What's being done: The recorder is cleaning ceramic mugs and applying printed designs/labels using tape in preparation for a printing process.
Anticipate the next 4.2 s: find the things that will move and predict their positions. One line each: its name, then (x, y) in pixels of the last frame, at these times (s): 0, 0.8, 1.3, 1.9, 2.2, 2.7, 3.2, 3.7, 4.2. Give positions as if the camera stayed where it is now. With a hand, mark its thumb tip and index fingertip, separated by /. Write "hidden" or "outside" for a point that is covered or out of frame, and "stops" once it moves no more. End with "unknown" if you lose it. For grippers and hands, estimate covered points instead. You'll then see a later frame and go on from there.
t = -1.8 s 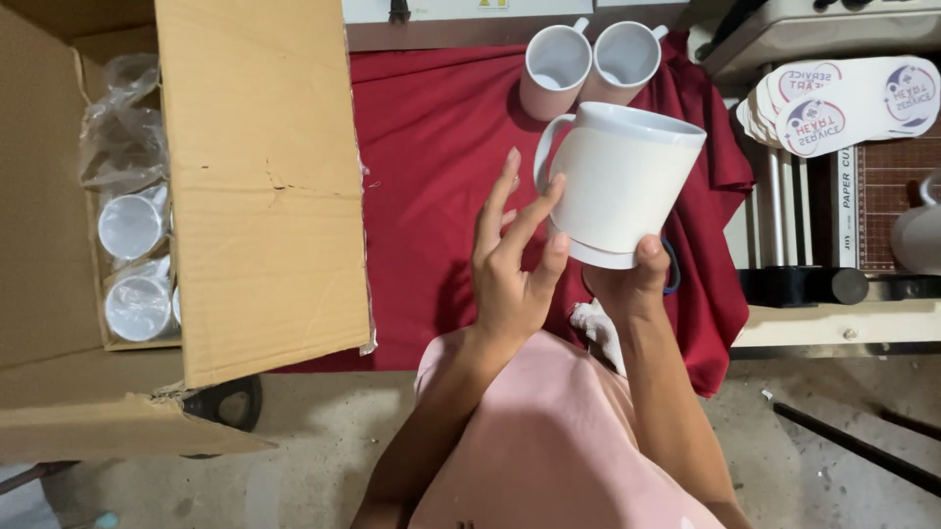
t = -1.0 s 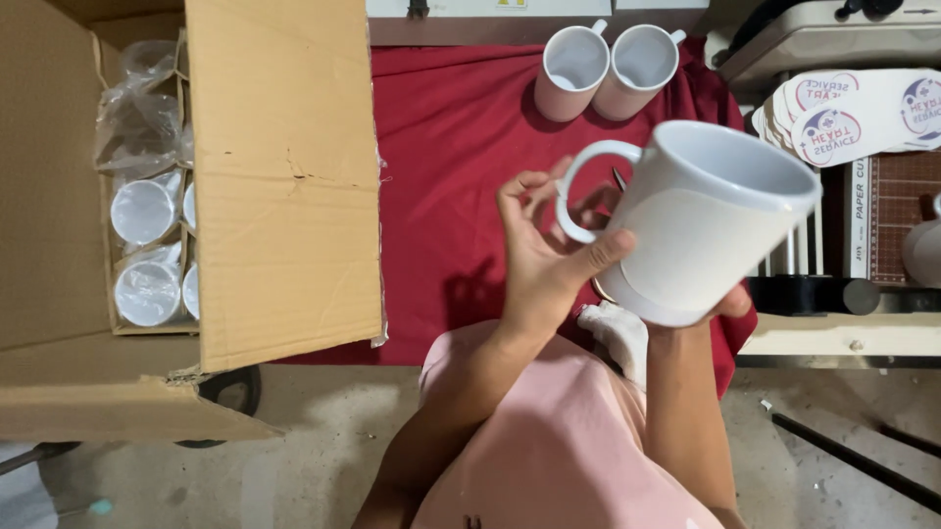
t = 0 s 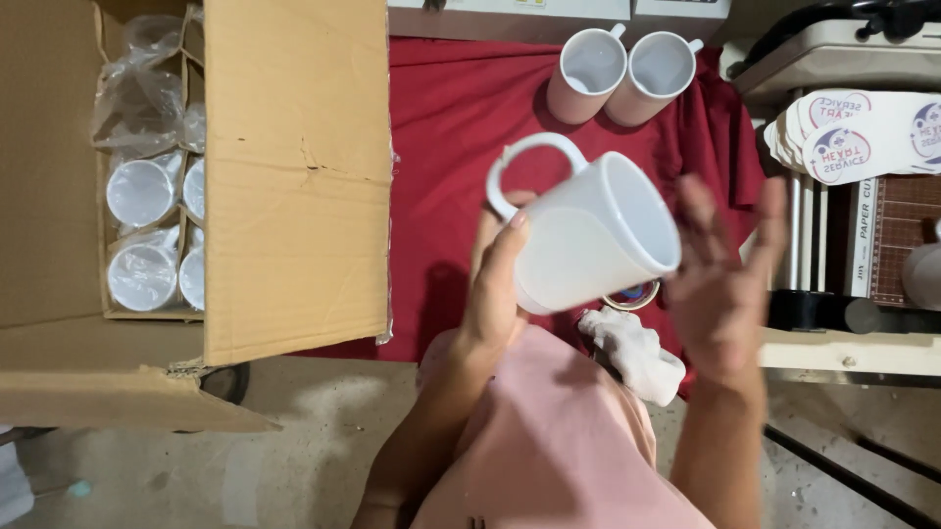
white mug wrapped in transfer paper: (591, 235) (589, 256) (595, 260) (581, 272) stops
small piece of clear tape: (507, 151) hidden hidden (646, 243) (615, 283) (606, 281) (609, 281) (611, 277) (616, 275)
left hand: (513, 220)/(529, 199) (607, 317)/(573, 189) (592, 306)/(563, 199) (579, 311)/(547, 212) (578, 304)/(537, 208) (583, 310)/(552, 210) stops
right hand: (711, 366)/(770, 182) (570, 289)/(608, 211) (603, 278)/(622, 227) (646, 248)/(659, 243) (633, 293)/(637, 275) (615, 285)/(621, 263) (611, 294)/(622, 272) (614, 290)/(624, 262) (620, 282)/(629, 256)

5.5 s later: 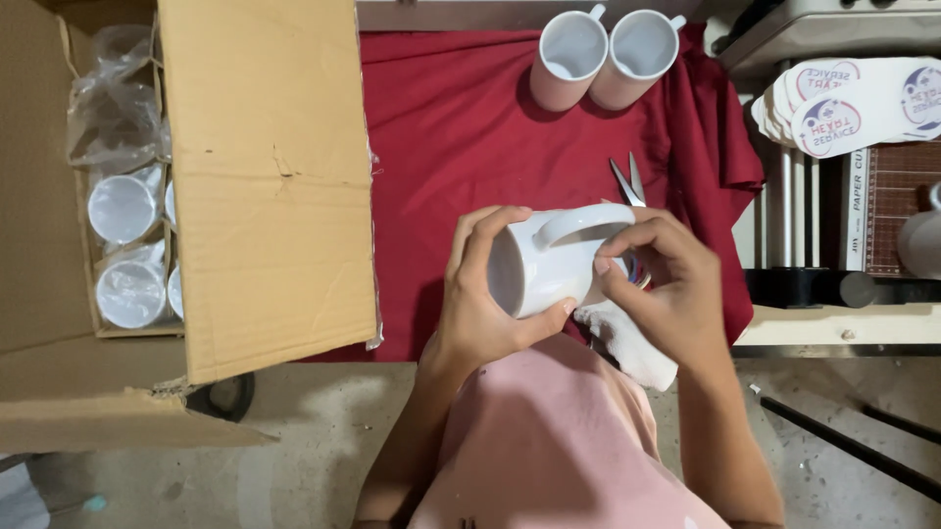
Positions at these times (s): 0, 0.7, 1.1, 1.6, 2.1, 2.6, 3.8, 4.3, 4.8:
white mug wrapped in transfer paper: (559, 260) (567, 216) (693, 216) (722, 170) outside outside (262, 41) stops
left hand: (566, 299)/(522, 209) (493, 206)/(537, 210) (546, 220)/(582, 225) (555, 186)/(586, 195) (522, 226)/(515, 209) (463, 268)/(463, 244) (154, 200)/(167, 163) (275, 175)/(266, 151) (346, 136)/(345, 120)
right hand: (595, 269)/(610, 254) (626, 192)/(586, 162) (642, 289)/(625, 182) (632, 246)/(647, 160) (471, 87)/(499, 11) (460, 71)/(490, 2) (509, 176)/(519, 122) unknown

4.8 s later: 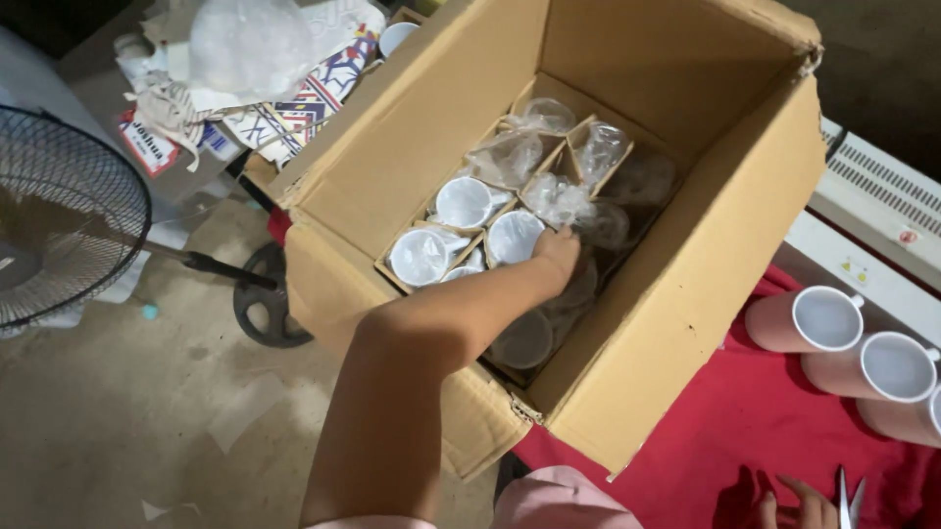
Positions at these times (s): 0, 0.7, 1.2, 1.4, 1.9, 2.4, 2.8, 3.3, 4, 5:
plain white mug: (578, 279) (572, 292) (608, 219) (621, 159) outside (745, 460) (709, 446) (710, 452) (723, 469) (737, 460)
clear plastic mug bag: (578, 279) (573, 298) (610, 274) (618, 216) outside outside outside outside outside (747, 488)
left hand: (564, 255)/(570, 243) (560, 268)/(555, 268) (541, 179)/(576, 170) (533, 124)/(537, 124) (812, 306)/(869, 279) (676, 393)/(683, 386) (664, 411)/(671, 398) (672, 418)/(664, 367) (691, 483)/(685, 406) (628, 431)/(649, 394)
right hand: (777, 492)/(790, 481) (770, 495)/(774, 487) (808, 483)/(807, 473) (814, 462)/(812, 449) outside (745, 493)/(761, 474) (728, 489)/(739, 470) (748, 512)/(757, 499) (683, 489)/(754, 452) (750, 475)/(724, 469)

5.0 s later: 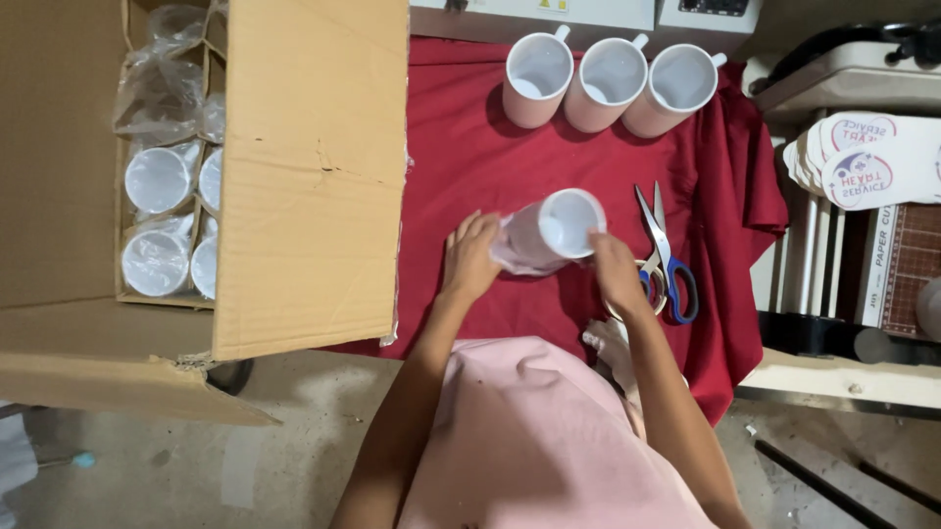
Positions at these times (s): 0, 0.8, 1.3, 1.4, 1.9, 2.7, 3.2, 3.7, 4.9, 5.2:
plain white mug: (559, 228) (593, 238) (581, 227) (581, 227) (579, 226) (612, 244) (612, 244) (612, 244) (564, 259) (539, 257)
clear plastic mug bag: (519, 250) (206, 176) (365, 92) (367, 104) (350, 141) hidden hidden hidden hidden hidden
white wiping cloth: (613, 357) (613, 357) (613, 357) (613, 357) (613, 357) (613, 357) (613, 357) (641, 371) (635, 282) (620, 273)
left hand: (499, 261)/(496, 219) (140, 188)/(152, 156) (339, 94)/(341, 87) (332, 104)/(335, 95) (348, 138)/(331, 133) (461, 489)/(480, 446) (560, 321)/(551, 282) (572, 296)/(544, 262) (538, 256)/(543, 216) (533, 266)/(552, 218)
right hand: (595, 231)/(583, 240) (643, 238)/(632, 245) unknown

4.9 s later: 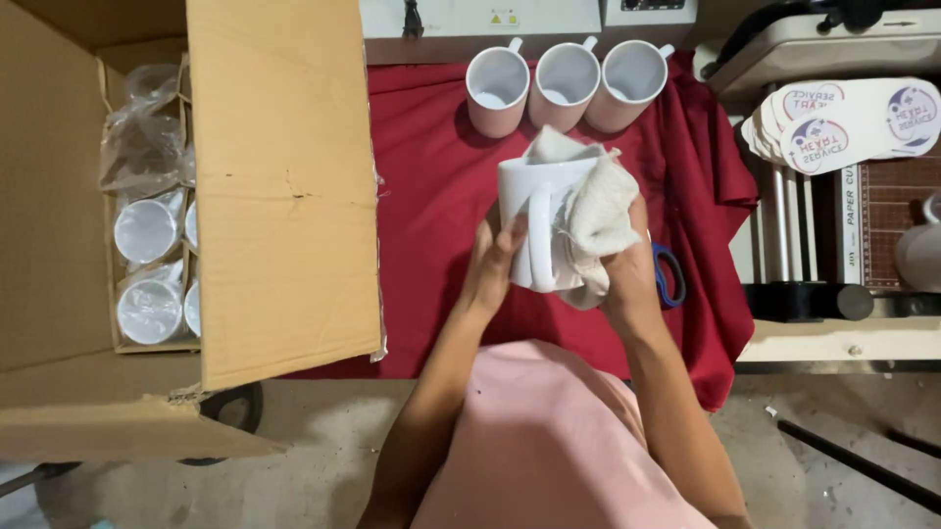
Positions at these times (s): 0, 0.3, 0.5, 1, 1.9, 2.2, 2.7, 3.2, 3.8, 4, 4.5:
plain white mug: (544, 220) (522, 223) (533, 235) hidden hidden hidden (502, 231) (539, 245) (486, 263) (500, 264) (449, 284)
white wiping cloth: (597, 217) (589, 204) (666, 200) (536, 243) (548, 273) (508, 235) (565, 229) (626, 208) (575, 234) (575, 224) (567, 188)
left hand: (522, 223)/(526, 192) (516, 230)/(533, 190) (481, 211)/(541, 193) (564, 265)/(562, 221) (525, 252)/(531, 225) (512, 232)/(532, 215) (473, 212)/(521, 199) (508, 242)/(529, 233) (425, 232)/(484, 221) (441, 237)/(496, 226) (381, 261)/(463, 238)
right hand: (602, 236)/(614, 169) (602, 258)/(641, 235) (675, 220)/(708, 212) (567, 324)/(593, 264) (588, 225)/(604, 201) (526, 297)/(559, 211) (619, 284)/(586, 245) (636, 221)/(611, 199) (579, 257)/(607, 222) (517, 255)/(531, 245) (657, 185)/(642, 177)

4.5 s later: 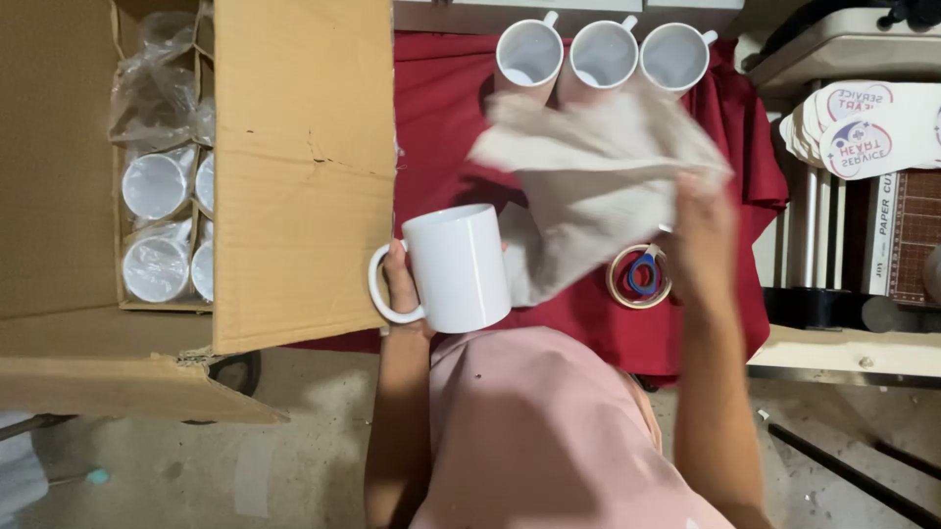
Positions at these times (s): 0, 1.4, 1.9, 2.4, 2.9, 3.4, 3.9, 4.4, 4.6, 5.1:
plain white mug: (457, 269) (464, 235) (469, 232) (507, 227) (505, 193) (608, 184) (541, 176) (542, 222) (557, 221) (546, 168)
white wiping cloth: (595, 176) (587, 232) (562, 210) (530, 194) (549, 187) (616, 247) (597, 172) (592, 211) (609, 218) (606, 220)
left hand: (389, 240)/(474, 222) (412, 212)/(461, 205) (418, 207)/(469, 201) (469, 190)/(512, 192) (505, 191)/(473, 147) (498, 160)/(498, 111) (471, 144)/(502, 153) (490, 148)/(500, 148) (489, 169)/(493, 168) (507, 176)/(537, 164)
right hand: (680, 179)/(663, 170) (601, 232)/(623, 215) (537, 258)/(546, 217) (538, 225)/(552, 179) (557, 197)/(565, 164) (629, 140)/(594, 135) (581, 239)/(598, 185) (613, 182)/(559, 179) (624, 174)/(567, 172) (596, 261)/(615, 201)

